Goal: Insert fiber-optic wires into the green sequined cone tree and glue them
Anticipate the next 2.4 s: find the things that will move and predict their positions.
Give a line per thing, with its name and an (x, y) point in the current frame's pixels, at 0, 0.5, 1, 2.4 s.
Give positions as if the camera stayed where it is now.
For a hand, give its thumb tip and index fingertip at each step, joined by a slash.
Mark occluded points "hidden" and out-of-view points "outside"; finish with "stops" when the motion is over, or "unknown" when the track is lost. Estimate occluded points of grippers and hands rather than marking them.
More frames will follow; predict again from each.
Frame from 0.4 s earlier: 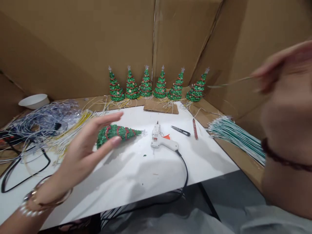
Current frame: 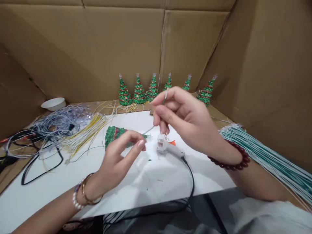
thin green and white wire: (152, 129) (156, 115) (145, 133) hidden
left hand: (145, 145)/(148, 149) (132, 140)/(133, 147) (127, 140)/(124, 149) (105, 145)/(109, 138)
right hand: (155, 112)/(152, 110) (170, 89)/(171, 79) (151, 134)/(149, 137) (148, 132)/(147, 136)

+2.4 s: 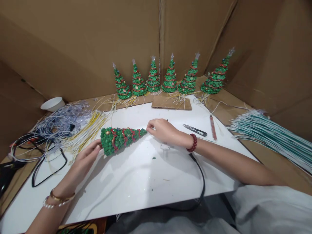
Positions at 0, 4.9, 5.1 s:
left hand: (103, 147)/(108, 138) (116, 143)/(116, 145) (115, 145)/(114, 148)
right hand: (150, 128)/(148, 132) (145, 134)/(148, 137) (145, 134)/(148, 138)

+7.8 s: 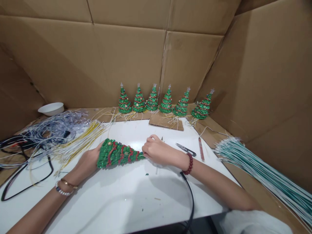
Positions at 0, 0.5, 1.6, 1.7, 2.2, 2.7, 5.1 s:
left hand: (105, 154)/(110, 151) (104, 152)/(105, 157) (104, 155)/(107, 158) (104, 155)/(107, 157) (108, 154)/(108, 156) (111, 155)/(111, 155) unknown
right hand: (144, 153)/(148, 156) (145, 151)/(149, 155) (142, 148)/(145, 152) (142, 147)/(144, 149) (142, 146)/(144, 147) (140, 146)/(143, 150) (137, 143)/(140, 147)

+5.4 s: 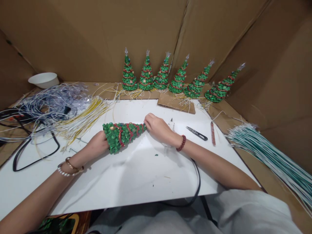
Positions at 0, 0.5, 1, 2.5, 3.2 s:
white hot glue gun: (172, 128) (172, 128) (175, 138) (163, 146) (163, 145)
right hand: (145, 121)/(146, 125) (145, 123)/(143, 124) (175, 147)/(181, 140) (172, 143)/(169, 147) (171, 143)/(168, 147)

